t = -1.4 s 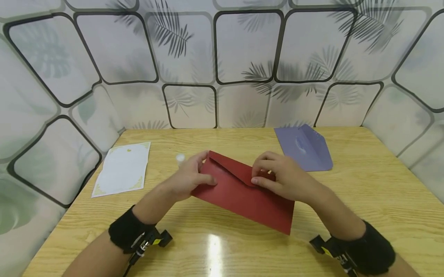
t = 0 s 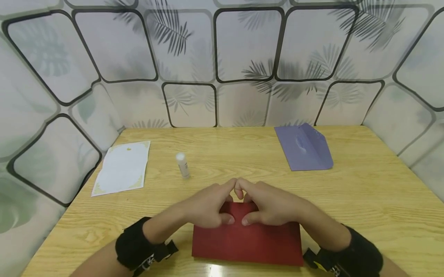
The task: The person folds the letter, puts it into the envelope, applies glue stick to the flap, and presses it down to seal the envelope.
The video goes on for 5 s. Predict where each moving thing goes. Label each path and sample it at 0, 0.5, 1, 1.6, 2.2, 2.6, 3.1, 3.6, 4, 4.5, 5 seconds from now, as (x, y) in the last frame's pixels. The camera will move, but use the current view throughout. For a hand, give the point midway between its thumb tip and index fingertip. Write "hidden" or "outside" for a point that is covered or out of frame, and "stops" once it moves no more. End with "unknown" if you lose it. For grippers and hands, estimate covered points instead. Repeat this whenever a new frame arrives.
red envelope: (247, 233) (253, 233) (254, 233) (254, 225) (245, 218) (240, 212) (237, 206) (237, 208) (233, 213) (237, 224) (236, 226)
left hand: (237, 208) (237, 208) (238, 207) (233, 189) (223, 183) (217, 178) (210, 174) (210, 186) (221, 194) (228, 205) (228, 203)
right hand: (242, 210) (247, 215) (250, 214) (249, 204) (252, 199) (259, 195) (265, 184) (269, 180) (261, 183) (256, 193) (253, 198)

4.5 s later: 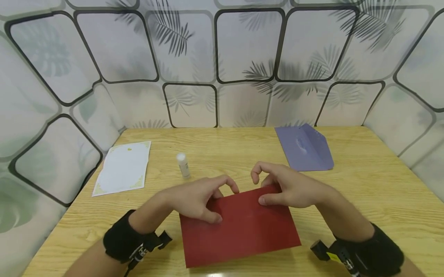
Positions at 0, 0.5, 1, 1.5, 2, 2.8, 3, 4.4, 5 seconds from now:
red envelope: (238, 225) (237, 227) (246, 216) (244, 196) (241, 183) (243, 148) (237, 149) (236, 151) (239, 167)
left hand: (229, 206) (229, 204) (225, 193) (212, 172) (205, 156) (212, 153) (222, 162) (221, 171) (223, 176)
right hand: (257, 194) (254, 199) (265, 187) (272, 170) (271, 161) (276, 140) (269, 146) (252, 171) (255, 185)

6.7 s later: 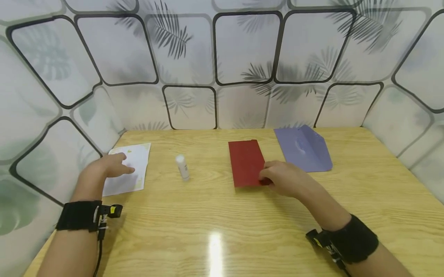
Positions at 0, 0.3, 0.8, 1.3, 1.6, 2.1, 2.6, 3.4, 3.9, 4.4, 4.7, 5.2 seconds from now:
red envelope: (248, 163) (247, 165) (245, 160) (258, 150) stops
purple envelope: (304, 149) (304, 149) (304, 149) (304, 149) (304, 149) (303, 148) (304, 151) (298, 197) (293, 207) (282, 222) (252, 225) (256, 223)
left hand: (129, 164) (129, 166) (131, 168) (126, 173) (121, 177) (121, 174) (121, 169) stops
right hand: (265, 185) (260, 194) (262, 196) (268, 183) (270, 180) (288, 166) (296, 180) (278, 213) (278, 206) (266, 227) (246, 239) (261, 231)

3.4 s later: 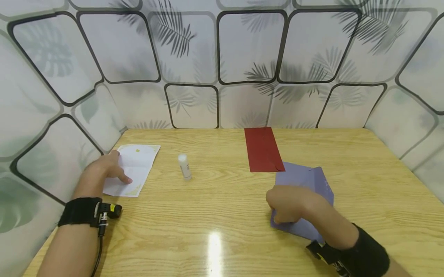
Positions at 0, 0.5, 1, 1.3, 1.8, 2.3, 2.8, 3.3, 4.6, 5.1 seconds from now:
purple envelope: (303, 199) (298, 208) (287, 224) (257, 227) (262, 224) (252, 207) (250, 206) (280, 221) stops
white letter with gold corners: (131, 169) (131, 170) (131, 170) (132, 171) (132, 169) (137, 162) (135, 147) (144, 122) (227, 158) (239, 159)
left hand: (124, 167) (124, 167) (124, 167) (124, 167) (122, 165) (120, 153) (113, 137) (117, 119) (200, 150) (210, 155)
right hand: (281, 214) (281, 207) (269, 228) (249, 240) (264, 232) (260, 218) (258, 212) (247, 192) (263, 162) (265, 158)

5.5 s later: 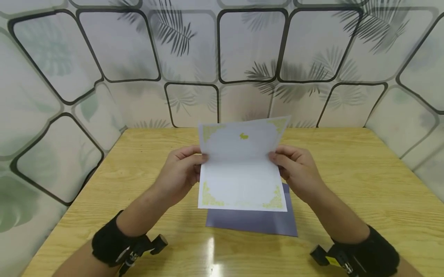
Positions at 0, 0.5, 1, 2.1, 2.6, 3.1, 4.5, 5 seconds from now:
white letter with gold corners: (241, 163) (245, 187) (242, 218) (233, 227) (232, 228) (233, 212) (251, 167) (255, 162)
left hand: (209, 157) (218, 169) (230, 201) (233, 197) (234, 201) (227, 184) (225, 183) (222, 207)
right hand: (266, 156) (265, 158) (248, 177) (245, 184) (248, 192) (254, 177) (267, 160) (271, 156)

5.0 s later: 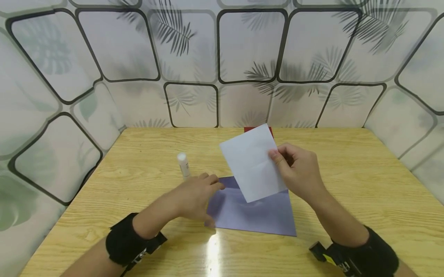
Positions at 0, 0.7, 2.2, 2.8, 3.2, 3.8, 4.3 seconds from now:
white letter with gold corners: (254, 162) (256, 162) (256, 165) (255, 176) (257, 183) (253, 187) (243, 188)
right hand: (270, 156) (269, 156) (267, 159) (268, 163) (266, 168) (261, 184) (253, 190)

